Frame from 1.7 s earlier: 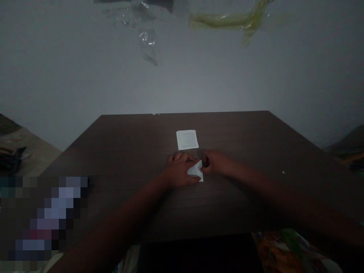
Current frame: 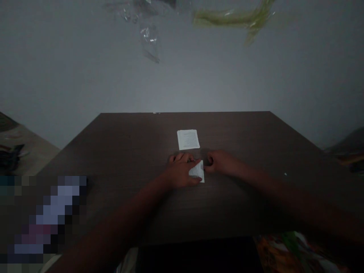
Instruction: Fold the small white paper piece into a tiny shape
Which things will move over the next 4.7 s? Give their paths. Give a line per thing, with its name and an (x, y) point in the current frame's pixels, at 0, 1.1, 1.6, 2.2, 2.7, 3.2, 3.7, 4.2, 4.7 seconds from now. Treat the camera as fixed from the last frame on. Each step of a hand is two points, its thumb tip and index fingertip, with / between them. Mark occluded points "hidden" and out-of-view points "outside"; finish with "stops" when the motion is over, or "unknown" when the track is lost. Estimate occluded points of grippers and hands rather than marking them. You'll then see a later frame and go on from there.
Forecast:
left hand: (199, 181)/(200, 161) (194, 179)/(196, 160) (193, 180)/(196, 160) (193, 177)/(193, 162) (192, 176)/(193, 156) (187, 169)/(190, 164) (187, 174)/(192, 166) (187, 173)/(195, 170) (186, 168)/(193, 164)
right hand: (204, 170)/(208, 167) (203, 162)/(204, 163) (200, 165)/(197, 161) (194, 170)/(194, 165) (198, 163)/(195, 155) (196, 168)/(195, 169) (198, 174)/(194, 173) (196, 174)/(193, 176) (195, 175)/(192, 175)

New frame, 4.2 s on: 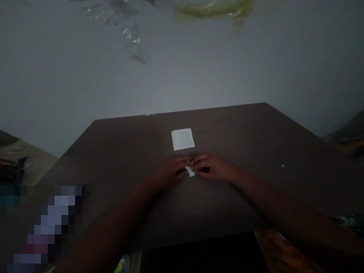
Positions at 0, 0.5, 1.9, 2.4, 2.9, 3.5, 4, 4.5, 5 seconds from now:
left hand: (185, 173)/(193, 169) (184, 168)/(191, 163) (180, 165)/(187, 159) (185, 167)/(188, 166) (187, 168)/(188, 166) (175, 162)/(184, 164) (178, 167)/(184, 167) (185, 169)/(183, 167) (185, 169)/(183, 167)

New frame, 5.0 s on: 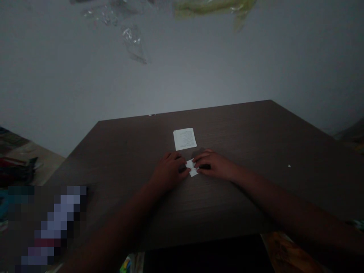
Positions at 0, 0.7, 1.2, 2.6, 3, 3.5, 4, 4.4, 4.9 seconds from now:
small folded white lined paper: (192, 168) (193, 168) (194, 168) (195, 169) (195, 169) (195, 169) (195, 170) (196, 170) (198, 174)
left hand: (187, 170)/(185, 167) (189, 173)/(187, 166) (192, 174)/(189, 165) (195, 174)/(191, 165) (194, 174)/(191, 164) (195, 174)/(198, 165) (197, 175)/(197, 165) (196, 176)/(198, 164) (197, 181)/(199, 169)
right hand: (196, 172)/(192, 172) (200, 173)/(194, 172) (201, 173)/(197, 172) (200, 167)/(199, 159) (199, 160)/(201, 156) (200, 164)/(198, 165) (198, 169)/(197, 170) (204, 178)/(204, 180) (202, 184)/(200, 174)

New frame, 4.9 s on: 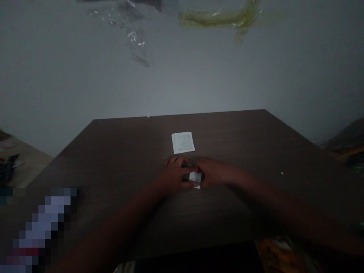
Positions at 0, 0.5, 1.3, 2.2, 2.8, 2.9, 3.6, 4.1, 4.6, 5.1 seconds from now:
small folded white lined paper: (195, 178) (196, 179) (195, 178) (196, 179) (196, 179) (197, 179) (197, 178) (191, 169) stops
left hand: (194, 185)/(196, 173) (194, 184)/(197, 176) (195, 186)/(199, 176) (197, 186)/(199, 176) (197, 187)/(198, 176) (197, 187)/(199, 175) (198, 185)/(198, 174) (187, 174)/(190, 166) (185, 177)/(190, 167) (185, 177)/(190, 167)
right hand: (199, 188)/(197, 178) (200, 185)/(199, 177) (201, 190)/(196, 179) (199, 186)/(199, 175) (200, 180)/(202, 171) (201, 177)/(199, 168) (202, 164)/(203, 161) (197, 169)/(194, 168) (196, 175)/(193, 170) (195, 173)/(194, 169)

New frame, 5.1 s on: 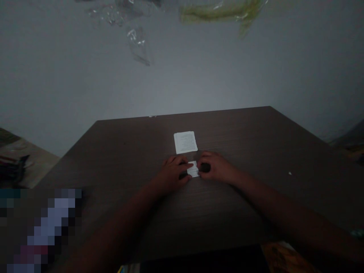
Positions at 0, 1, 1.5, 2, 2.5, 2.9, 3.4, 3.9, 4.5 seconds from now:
right hand: (199, 173)/(197, 168) (203, 160)/(206, 166) (202, 172)/(202, 173) (198, 163)/(200, 164) (199, 179)/(199, 165) (197, 179)/(195, 159) (195, 164)/(196, 156) (201, 158)/(203, 162) (198, 166)/(199, 171)

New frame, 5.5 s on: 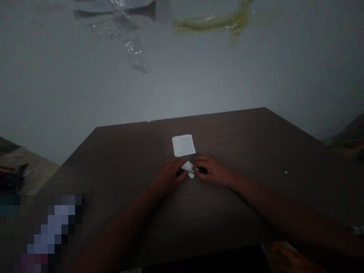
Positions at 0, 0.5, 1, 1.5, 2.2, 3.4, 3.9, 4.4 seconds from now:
left hand: (184, 172)/(187, 166) (184, 171)/(187, 160) (183, 173)/(191, 166) (186, 176)/(194, 170) (186, 175)/(190, 174) stops
right hand: (192, 173)/(192, 173) (193, 168)/(193, 169) (195, 165)/(190, 161) (200, 163)/(203, 169) (201, 169)/(205, 174) (203, 168)/(201, 173) (196, 174)/(191, 175) (196, 174)/(194, 178)

